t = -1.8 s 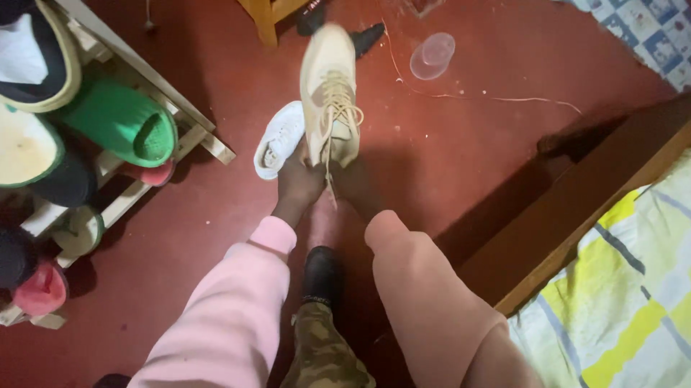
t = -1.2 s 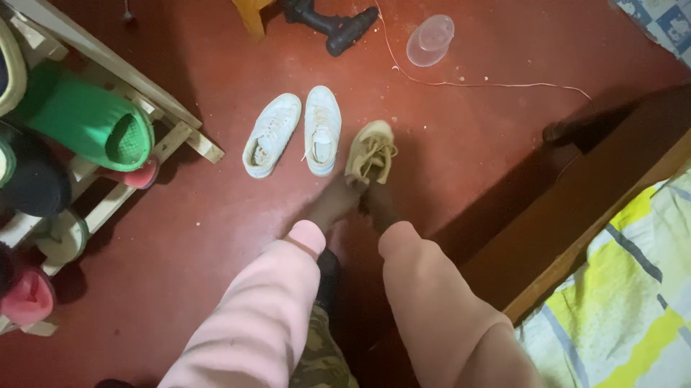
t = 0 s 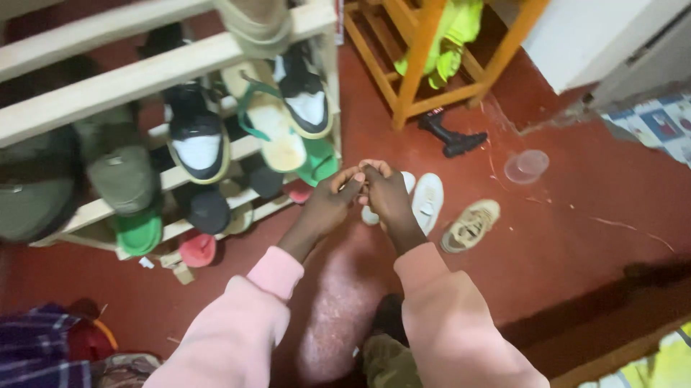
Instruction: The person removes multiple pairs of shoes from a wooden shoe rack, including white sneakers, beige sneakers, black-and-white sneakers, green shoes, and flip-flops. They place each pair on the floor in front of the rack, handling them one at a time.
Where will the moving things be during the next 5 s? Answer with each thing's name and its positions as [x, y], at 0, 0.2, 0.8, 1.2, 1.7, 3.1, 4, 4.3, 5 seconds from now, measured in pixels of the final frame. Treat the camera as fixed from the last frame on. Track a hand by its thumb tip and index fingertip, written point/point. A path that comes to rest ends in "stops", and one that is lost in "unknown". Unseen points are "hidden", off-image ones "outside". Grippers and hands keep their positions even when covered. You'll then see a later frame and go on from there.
beige lace-up sneaker: [255, 22] [255, 22] [255, 22] [255, 22] outside [215, 61] [183, 79] [182, 81] [186, 84]
left hand: [360, 176]/[368, 172] [294, 171]/[310, 161] [189, 156]/[217, 145] [196, 138]/[226, 130] [221, 75]/[241, 69] [242, 172]/[244, 153] [200, 177]/[229, 168] [197, 177]/[226, 165] [200, 176]/[218, 155]
right hand: [366, 166]/[360, 167] [320, 162]/[316, 161] [268, 133]/[285, 112] [272, 51]/outside [263, 15]/outside [252, 170]/[270, 152] [195, 212]/[189, 195] [196, 212]/[190, 194] [205, 206]/[207, 175]

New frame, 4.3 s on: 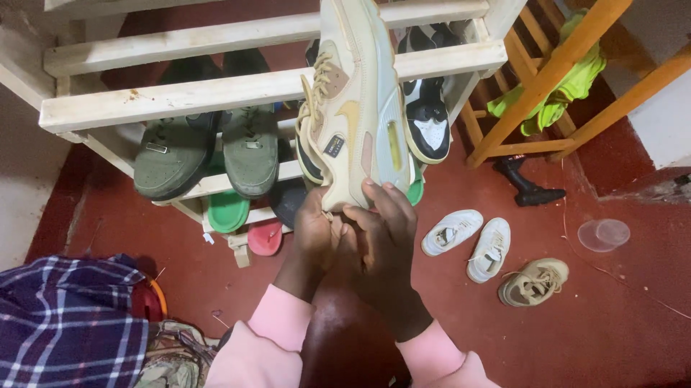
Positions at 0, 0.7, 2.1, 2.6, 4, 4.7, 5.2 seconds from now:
beige lace-up sneaker: [533, 282] [533, 282] [533, 282] [533, 282] [533, 282] [542, 267] [531, 273]
beige lace-up sneaker: [356, 102] [359, 107] [527, 170] [524, 208] [543, 294] [536, 309] [536, 309]
left hand: [325, 186]/[353, 181] [335, 188]/[352, 170] [497, 221]/[494, 206] [525, 245]/[521, 235] [533, 288]/[527, 279] [542, 272]/[545, 284] [506, 229]/[509, 243]
right hand: [348, 226]/[350, 209] [354, 221]/[370, 195] [508, 217]/[530, 210] [520, 249]/[517, 243] [526, 295]/[532, 296] [529, 282]/[534, 283] [531, 237]/[529, 233]

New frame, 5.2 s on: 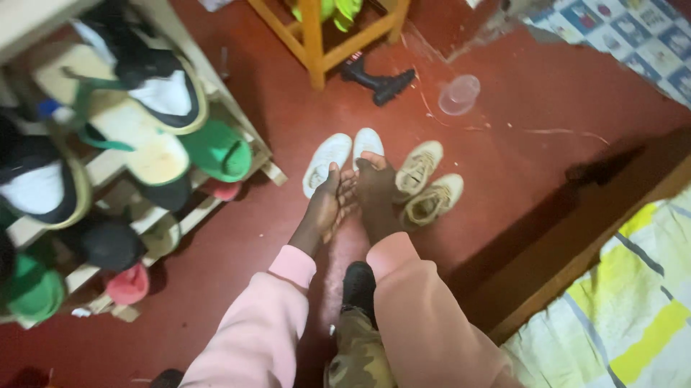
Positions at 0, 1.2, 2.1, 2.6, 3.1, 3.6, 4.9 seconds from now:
black-and-white high-top sneaker: [27, 167] [27, 167] [27, 167] [27, 167] [27, 167] [27, 167] [40, 161]
left hand: [330, 165]/[353, 172] [180, 183]/[227, 176] [74, 243]/[147, 220] [60, 241]/[132, 221] [29, 245]/[92, 219] [5, 249]/[52, 215] outside/[72, 224]
right hand: [359, 160]/[362, 155] [267, 166]/[267, 159] [219, 179]/[221, 172] [183, 202]/[186, 197] [161, 222]/[163, 215] [123, 222]/[145, 201] [138, 196]/[144, 203]

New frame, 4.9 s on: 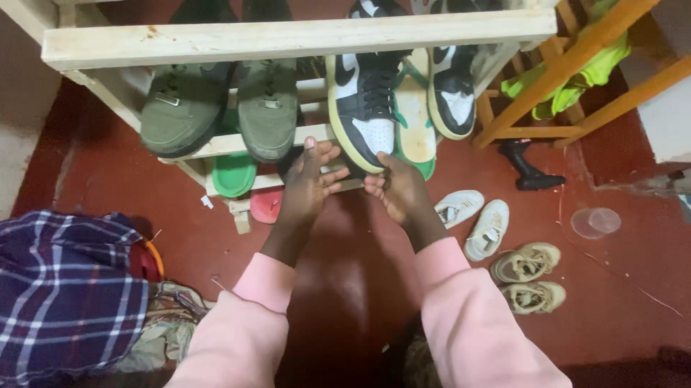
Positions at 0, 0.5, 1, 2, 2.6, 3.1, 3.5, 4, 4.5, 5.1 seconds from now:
black-and-white high-top sneaker: [365, 95] [373, 132] [388, 153] [411, 180] [411, 175] [415, 177] [423, 178] [436, 195] [434, 195] [413, 210]
left hand: [307, 142]/[328, 144] [343, 149]/[337, 142] [345, 166]/[306, 110] [360, 197]/[345, 184] [368, 197]/[352, 182] [369, 198]/[354, 183] [382, 199]/[370, 186] [412, 212]/[411, 204] [418, 210]/[418, 200] [414, 239]/[412, 227]
right hand: [383, 153]/[374, 159] [422, 189]/[411, 192] [457, 183]/[445, 180] [483, 173]/[471, 169] [486, 165]/[478, 165] [488, 167]/[477, 164] [496, 168]/[488, 168] [481, 188]/[486, 189] [436, 199]/[428, 208] [411, 216]/[408, 217]

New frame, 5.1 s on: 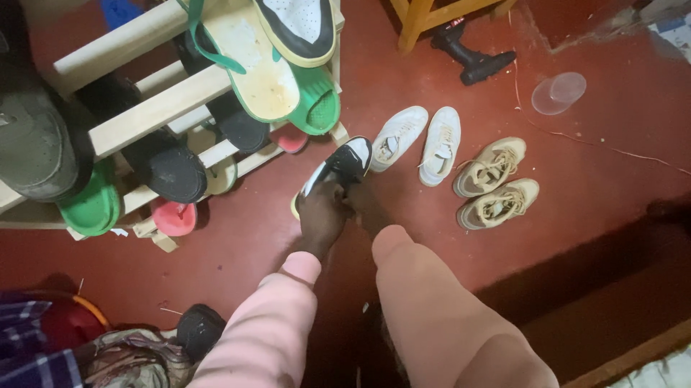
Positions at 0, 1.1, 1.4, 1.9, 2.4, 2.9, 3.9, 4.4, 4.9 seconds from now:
black-and-white high-top sneaker: [336, 175] [383, 162] [386, 156] [383, 153] [386, 159] [295, 241] stops
left hand: [346, 208]/[339, 195] [360, 194]/[341, 185] [362, 194]/[346, 179] [364, 198]/[346, 178] [373, 201]/[367, 183] [355, 180]/[331, 158] [316, 156]/[301, 154] [319, 155]/[304, 153] [313, 154]/[335, 155]
right hand: [343, 178]/[343, 179] [378, 180]/[375, 180] [381, 181]/[376, 181] [379, 174]/[372, 174] [394, 140]/[382, 144] [382, 149]/[367, 158] [394, 151]/[372, 158] [363, 149]/[334, 163] [389, 150]/[367, 161]

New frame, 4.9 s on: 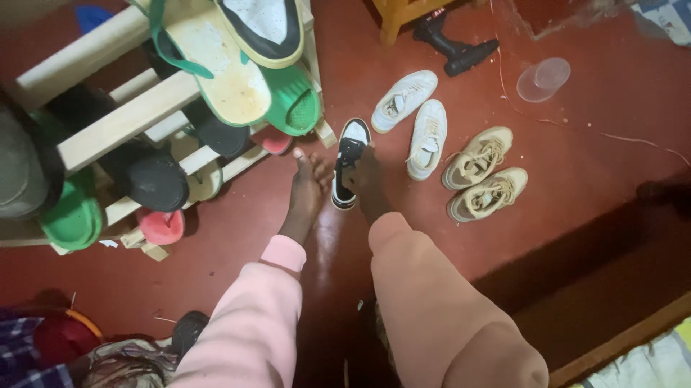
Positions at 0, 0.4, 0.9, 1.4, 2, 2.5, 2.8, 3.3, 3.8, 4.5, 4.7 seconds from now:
left hand: [295, 154]/[320, 154] [262, 152]/[293, 155] [145, 171]/[217, 157] [56, 203]/[171, 167] [8, 211]/[125, 162] [61, 193]/[155, 167] [63, 193]/[158, 167] [63, 196]/[166, 169] [60, 193]/[166, 169] [88, 187]/[169, 177] [88, 187]/[168, 177]
right hand: [374, 145]/[353, 158] [363, 121]/[341, 138] [328, 87]/[307, 104] [284, 127]/[241, 146] [282, 114]/[248, 139] [282, 116]/[246, 140] [279, 115]/[246, 141] [301, 99]/[265, 124] stops

